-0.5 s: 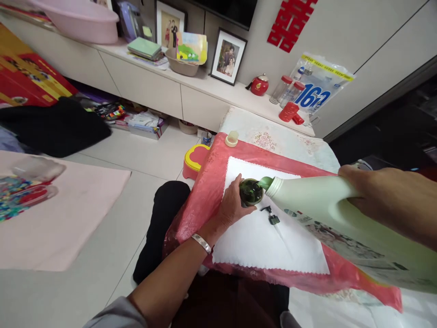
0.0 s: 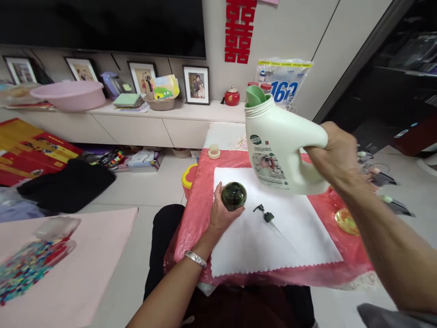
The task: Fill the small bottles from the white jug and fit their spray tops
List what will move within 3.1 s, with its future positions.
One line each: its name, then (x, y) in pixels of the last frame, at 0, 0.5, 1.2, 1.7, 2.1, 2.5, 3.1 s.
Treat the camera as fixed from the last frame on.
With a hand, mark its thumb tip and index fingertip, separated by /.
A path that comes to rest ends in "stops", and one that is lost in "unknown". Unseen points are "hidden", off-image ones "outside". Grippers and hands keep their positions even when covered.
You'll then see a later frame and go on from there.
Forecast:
white detergent jug: (281, 150) (270, 159) (265, 156) stops
small dark green bottle: (234, 196) (234, 197) (240, 202) (240, 202) (240, 203) (239, 203) (236, 203)
dark pump spray top with tube: (268, 217) (268, 217) (270, 215) (284, 174) (264, 175) (252, 181) (240, 189)
left hand: (242, 208)/(220, 183) (241, 209)/(222, 185) (246, 216)/(231, 188) (247, 216)/(231, 188) (247, 216)/(232, 188) (247, 216)/(232, 188) (244, 211)/(232, 189)
right hand: (308, 147)/(309, 142) (276, 164)/(278, 159) (265, 221)/(268, 221) (278, 182)/(282, 164) (258, 180)/(259, 165) (248, 187)/(244, 178) (240, 195)/(238, 189)

